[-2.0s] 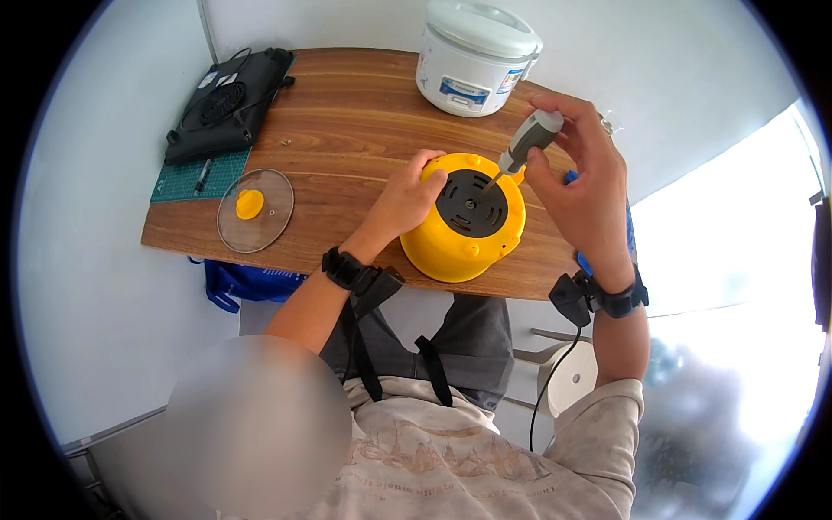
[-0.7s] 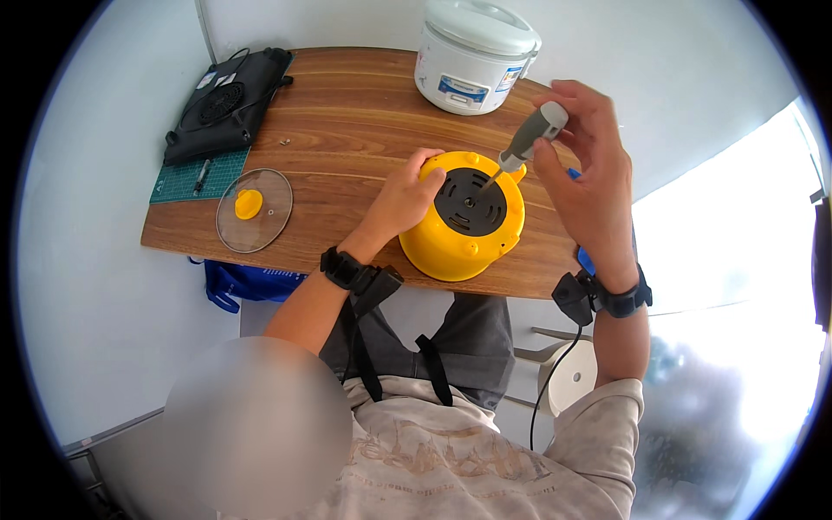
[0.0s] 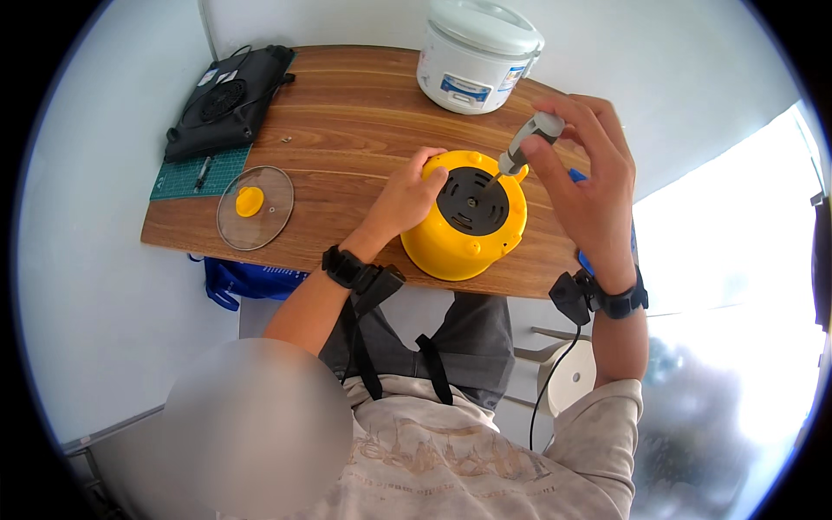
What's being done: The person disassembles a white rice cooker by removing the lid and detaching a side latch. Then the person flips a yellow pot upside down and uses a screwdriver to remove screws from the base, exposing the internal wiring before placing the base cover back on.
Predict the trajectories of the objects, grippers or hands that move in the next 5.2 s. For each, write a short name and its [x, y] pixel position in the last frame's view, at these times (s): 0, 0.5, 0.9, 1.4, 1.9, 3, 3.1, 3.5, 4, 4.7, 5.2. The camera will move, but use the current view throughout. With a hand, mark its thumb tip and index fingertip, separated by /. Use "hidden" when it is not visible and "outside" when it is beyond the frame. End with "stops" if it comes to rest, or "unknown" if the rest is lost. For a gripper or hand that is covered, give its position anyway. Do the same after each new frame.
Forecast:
right hand: [536, 145]/[541, 106] [533, 141]/[542, 103] [535, 142]/[541, 104] [534, 150]/[530, 107] [528, 146]/[535, 108] [529, 147]/[530, 103] [532, 146]/[527, 103] [524, 145]/[531, 103] [526, 146]/[534, 101] [512, 155]/[531, 101] [522, 153]/[544, 103]

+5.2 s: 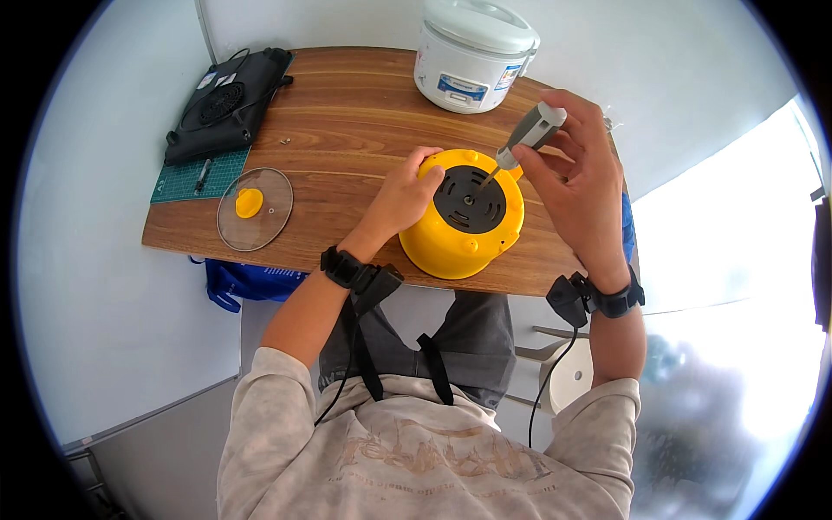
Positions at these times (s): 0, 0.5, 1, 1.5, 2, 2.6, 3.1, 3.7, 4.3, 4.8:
right hand: [517, 150]/[538, 99] [520, 150]/[543, 98] [513, 142]/[537, 90] [518, 151]/[535, 99] [525, 150]/[543, 99] [514, 153]/[531, 97] [520, 146]/[526, 96] [527, 134]/[539, 93] [517, 144]/[527, 97] [532, 138]/[537, 98]

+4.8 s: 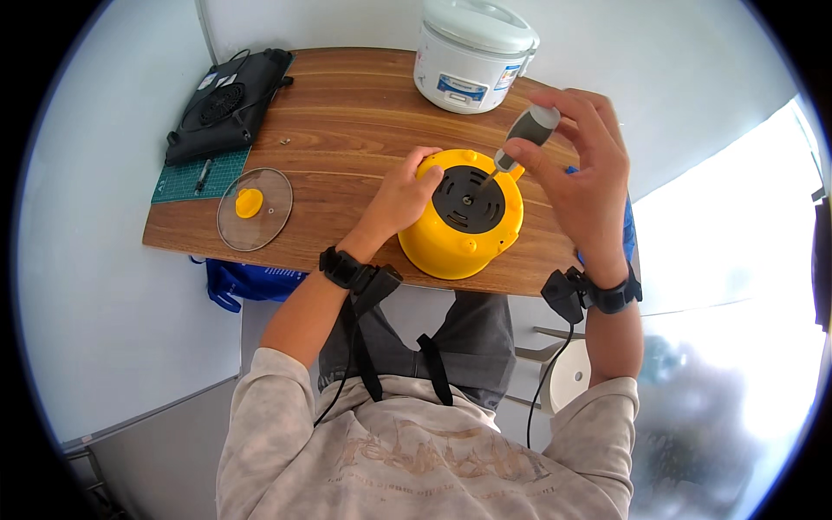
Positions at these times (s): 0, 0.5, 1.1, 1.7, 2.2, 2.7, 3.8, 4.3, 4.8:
right hand: [531, 137]/[535, 97] [534, 142]/[540, 97] [518, 142]/[534, 95] [525, 144]/[536, 103] [532, 139]/[541, 98] [526, 146]/[526, 105] [523, 142]/[542, 98] [513, 147]/[538, 99] [527, 146]/[539, 102]

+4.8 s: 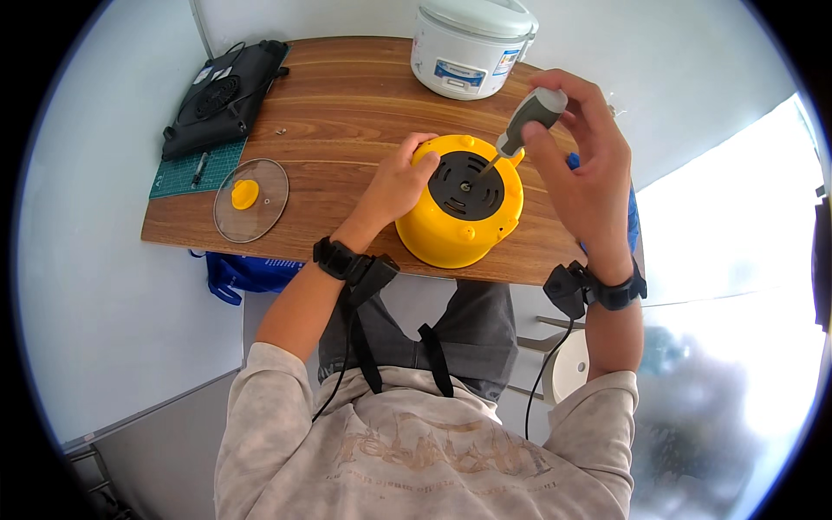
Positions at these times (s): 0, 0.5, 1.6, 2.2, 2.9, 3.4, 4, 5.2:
gray-handled screwdriver: [517, 134] [515, 137] [533, 138] [534, 139] [539, 144] [577, 152] [574, 155] [570, 163]
left hand: [434, 151]/[434, 143] [433, 152]/[434, 143] [433, 154]/[429, 137] [448, 165]/[451, 155] [462, 188]/[458, 179] [462, 181]/[459, 176] [461, 171]/[460, 163] [442, 190]/[461, 190]
right hand: [525, 127]/[535, 81] [534, 130]/[534, 89] [543, 134]/[564, 85] [545, 137]/[563, 90] [548, 142]/[570, 100] [598, 149]/[632, 118] [595, 152]/[626, 120] [587, 158]/[611, 128]

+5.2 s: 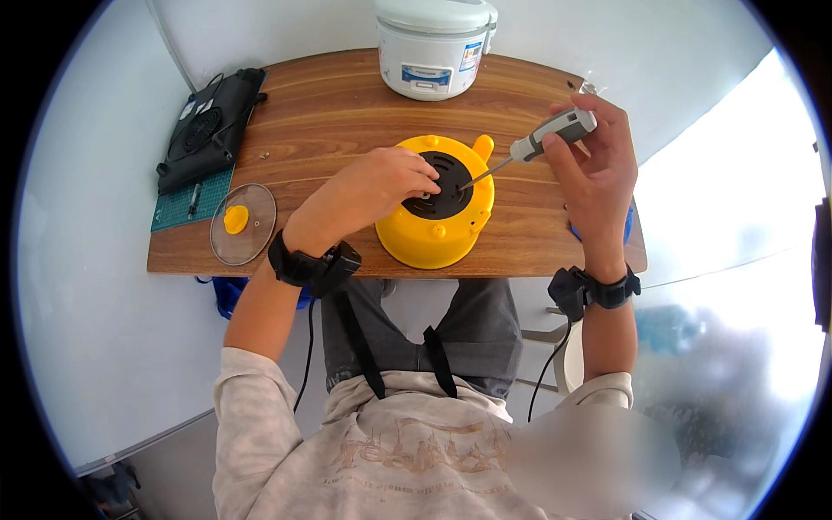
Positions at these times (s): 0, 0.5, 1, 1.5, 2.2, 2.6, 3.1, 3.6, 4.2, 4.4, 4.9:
gray-handled screwdriver: [532, 146] [532, 147] [535, 149] [518, 150] [534, 164] [569, 237] [562, 259] [563, 243] [542, 210] [531, 195] [543, 217]
small screw with washer: [428, 194] [428, 192] [424, 184] [371, 184] [323, 186] stops
left hand: [415, 191]/[435, 189] [422, 195]/[422, 191] [417, 187]/[413, 181] [315, 181]/[311, 179] [321, 195]/[315, 182] [320, 194]/[314, 177] [415, 214]/[405, 167] [413, 214]/[399, 168] [408, 213]/[432, 187] [417, 215]/[430, 189] [426, 222]/[430, 189]
right hand: [548, 137]/[570, 101] [548, 137]/[570, 103] [553, 139]/[574, 104] [540, 138]/[565, 102] [562, 155]/[592, 118] [606, 238]/[633, 223] [606, 260]/[627, 247] [594, 249]/[626, 241] [546, 197]/[579, 202] [538, 172]/[560, 179] [570, 211]/[569, 212]

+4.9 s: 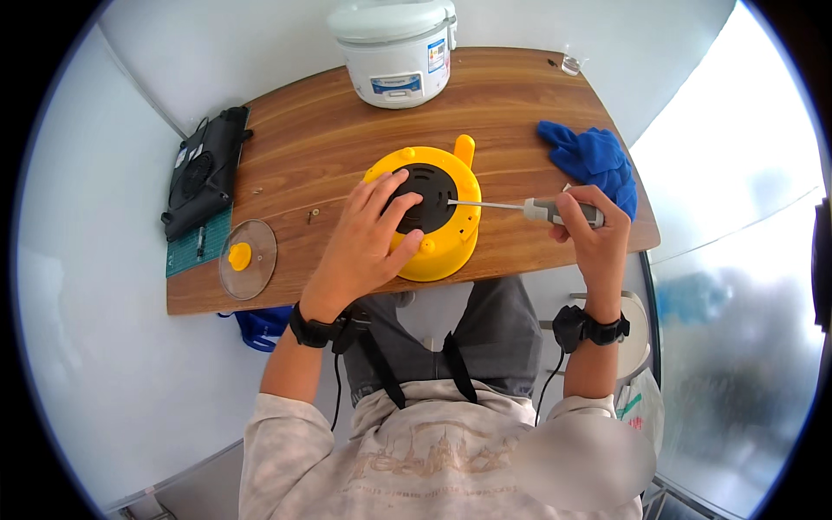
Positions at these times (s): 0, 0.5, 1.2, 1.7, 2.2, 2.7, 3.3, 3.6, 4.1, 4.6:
gray-handled screwdriver: [533, 208] [522, 207] [535, 221] [537, 246] [581, 274] [559, 273] [554, 289] [563, 289] [546, 198] [507, 178]
round black vented base cover: [421, 198] [410, 190] [335, 190] [327, 170] [354, 167] [341, 173] stops
left hand: [413, 234]/[413, 200] [419, 231]/[411, 188] [360, 220]/[341, 167] [348, 185]/[324, 156] [370, 181]/[349, 156] [384, 139]/[391, 133] [410, 164]/[423, 143] stops
right hand: [559, 197]/[560, 198] [552, 196]/[550, 201] [567, 229]/[573, 227] [576, 239]/[571, 244] [615, 276]/[605, 278] [597, 274]/[587, 276] [595, 288]/[582, 292] [609, 292]/[598, 294] [575, 206]/[594, 188] [527, 179]/[544, 155]

